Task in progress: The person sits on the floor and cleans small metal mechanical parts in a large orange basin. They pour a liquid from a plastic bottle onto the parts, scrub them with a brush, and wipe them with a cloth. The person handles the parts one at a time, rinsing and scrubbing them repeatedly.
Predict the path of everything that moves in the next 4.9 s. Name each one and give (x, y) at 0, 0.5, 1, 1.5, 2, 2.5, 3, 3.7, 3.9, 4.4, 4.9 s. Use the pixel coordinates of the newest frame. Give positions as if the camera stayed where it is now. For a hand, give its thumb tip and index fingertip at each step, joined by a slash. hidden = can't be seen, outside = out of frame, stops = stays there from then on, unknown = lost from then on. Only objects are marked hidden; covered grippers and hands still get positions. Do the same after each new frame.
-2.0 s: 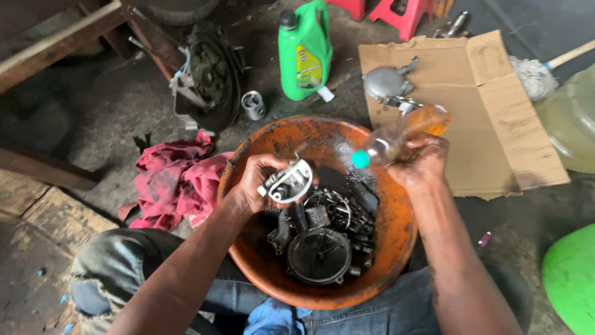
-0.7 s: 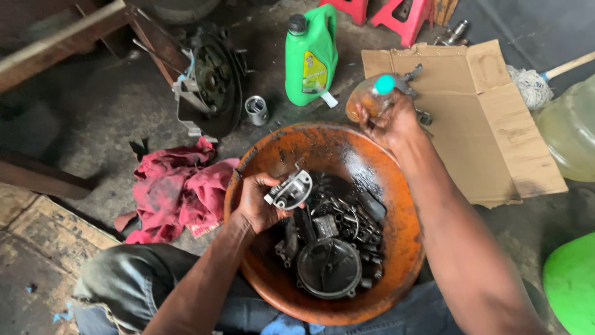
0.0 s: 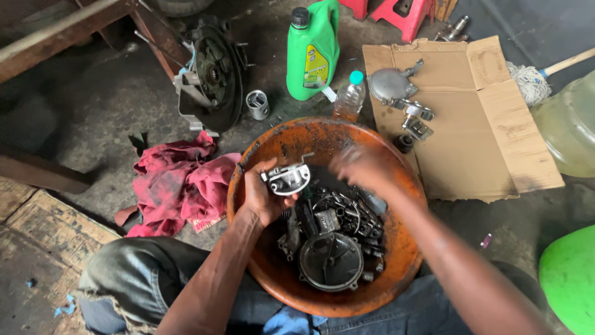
small silver metal housing with lever: (287, 179) (284, 184) (297, 185) (297, 182) stops
green-handled screwdriver: hidden (338, 167) (349, 179) (321, 195) (324, 192) (336, 184) (335, 181) (334, 186) (336, 186) (334, 187) (330, 199)
left hand: (272, 160)/(295, 166) (267, 165)/(294, 167) (281, 167)/(308, 167) (283, 169)/(306, 167) (281, 169)/(306, 165) (281, 168)/(306, 163) (284, 167)/(309, 167) (283, 168)/(310, 165) (284, 169)/(310, 164) stops
right hand: (330, 161)/(337, 164) (336, 171)/(336, 173) (334, 186)/(336, 179) (305, 197)/(309, 193) (314, 197)/(314, 188) (316, 189)/(319, 181) (318, 188)/(319, 181) (315, 189)/(320, 181) (316, 190)/(322, 181) (317, 193)/(323, 186) (316, 209)/(316, 202)

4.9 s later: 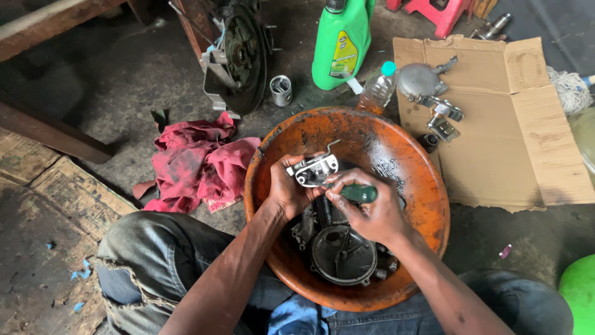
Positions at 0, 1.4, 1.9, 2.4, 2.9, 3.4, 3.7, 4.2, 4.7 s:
green-handled screwdriver: (351, 191) (343, 180) (357, 178) (354, 182) (358, 188) (354, 182) (364, 173) (367, 169) (380, 169)
right hand: (335, 200)/(337, 192) (326, 184)/(332, 178) (335, 181)/(343, 174) (333, 184)/(340, 179) (336, 191)/(341, 186) (332, 180)/(339, 174) (344, 176)/(349, 172) (345, 174)/(350, 172) (360, 173)/(366, 166)

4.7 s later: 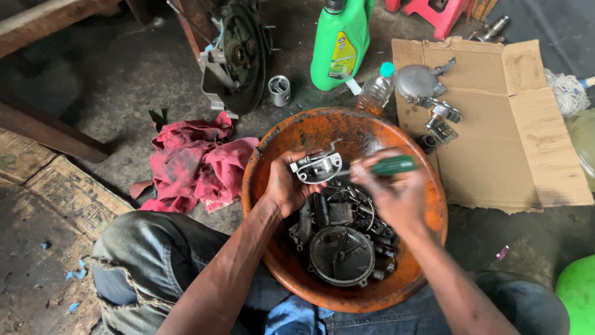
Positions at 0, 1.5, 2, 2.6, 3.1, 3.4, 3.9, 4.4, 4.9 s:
green-handled screwdriver: (377, 167) (334, 222) (320, 221) (339, 213) (355, 195) (412, 156) (368, 180) (392, 158) (389, 169)
left hand: (301, 152)/(324, 155) (297, 150)/(320, 142) (297, 152)/(319, 144) (298, 151)/(318, 145) (296, 151)/(315, 147) (299, 150)/(323, 148) (305, 151)/(325, 156) (309, 158)/(320, 152) (311, 159)/(320, 149)
right hand: (358, 171)/(363, 165) (322, 217)/(321, 211) (325, 220)/(312, 209) (337, 208)/(329, 206) (342, 191)/(338, 192) (394, 157)/(411, 145) (361, 182)/(357, 173) (378, 162)/(387, 153) (371, 174)/(379, 169)

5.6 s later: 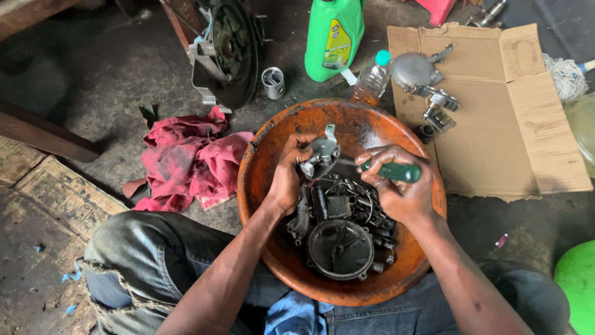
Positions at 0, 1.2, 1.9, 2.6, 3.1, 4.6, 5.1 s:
clear plastic bottle with teal cap: (372, 80) (372, 80) (372, 80) (372, 80) (375, 80) (400, 134) (408, 135)
small silver metal housing with lever: (320, 156) (297, 179) (299, 179) (316, 155) (311, 156) (313, 177) (317, 173)
green-handled screwdriver: (379, 168) (397, 159) (395, 157) (327, 201) stops
left hand: (306, 152)/(315, 140) (287, 151)/(311, 167) (287, 152)/(312, 163) (296, 147)/(313, 143) (296, 151)/(310, 136) (308, 161)/(331, 151) (305, 163)/(324, 153)
right hand: (365, 173)/(372, 168) (400, 158)/(410, 149) (387, 159)/(402, 148) (346, 189)/(346, 182) (403, 69)/(370, 79) (377, 158)/(382, 144) (380, 148)/(382, 134)

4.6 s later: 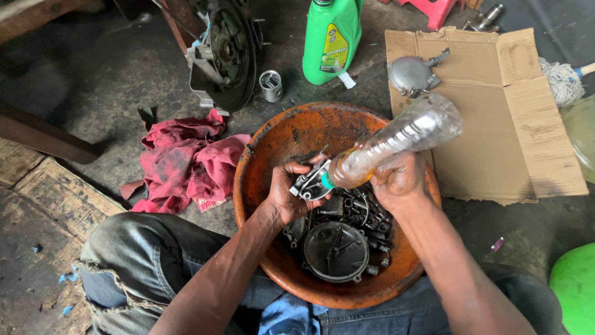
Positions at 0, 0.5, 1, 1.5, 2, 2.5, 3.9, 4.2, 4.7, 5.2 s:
clear plastic bottle with teal cap: (395, 140) (405, 141) (434, 140) (441, 145) (427, 144) (428, 140) (471, 142) (491, 142) (507, 168) (487, 158)
small silver metal housing with lever: (311, 181) (316, 178) (323, 174) (316, 175) (313, 175) (319, 176) (361, 154) (312, 160) (327, 175) (331, 170)
left hand: (307, 166)/(329, 156) (304, 167)/(323, 157) (311, 150)/(326, 170) (300, 149)/(328, 161) (295, 147)/(324, 160) (309, 146)/(342, 157) (353, 133)/(363, 137) (295, 150)/(325, 152) (320, 156)/(352, 169) (317, 158)/(344, 160)
right hand: (375, 163)/(380, 149) (378, 153)/(380, 139) (405, 158)/(408, 133) (400, 161)/(401, 143) (392, 164)/(392, 143) (405, 150)/(408, 137) (466, 134)/(442, 123) (456, 135)/(465, 131) (438, 150)/(442, 140) (431, 144)/(433, 139)

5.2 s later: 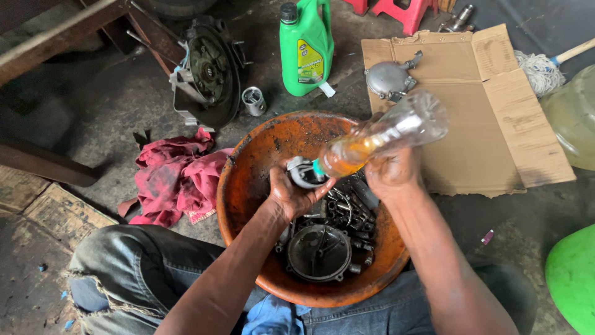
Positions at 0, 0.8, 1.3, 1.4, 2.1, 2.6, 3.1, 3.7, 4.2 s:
clear plastic bottle with teal cap: (383, 136) (392, 134) (401, 131) (403, 128) (391, 135) (384, 142) (384, 140) (384, 136) (372, 143)
small silver metal housing with lever: (305, 172) (304, 183) (318, 194) (318, 194) (312, 193) (312, 194) (309, 197) stops
left hand: (291, 162)/(317, 162) (297, 164)/(316, 164) (310, 174)/(324, 166) (312, 177)/(327, 163) (312, 166)/(323, 160) (312, 163)/(322, 159) (294, 154)/(317, 165) (282, 151)/(309, 161) (280, 148)/(304, 161)
right hand: (377, 136)/(379, 132) (377, 144)/(385, 129) (398, 124)/(396, 125) (398, 125)/(398, 126) (387, 119)/(384, 124) (383, 131)/(382, 128) (390, 123)/(383, 126) (375, 135)/(376, 137) (371, 133)/(370, 137)

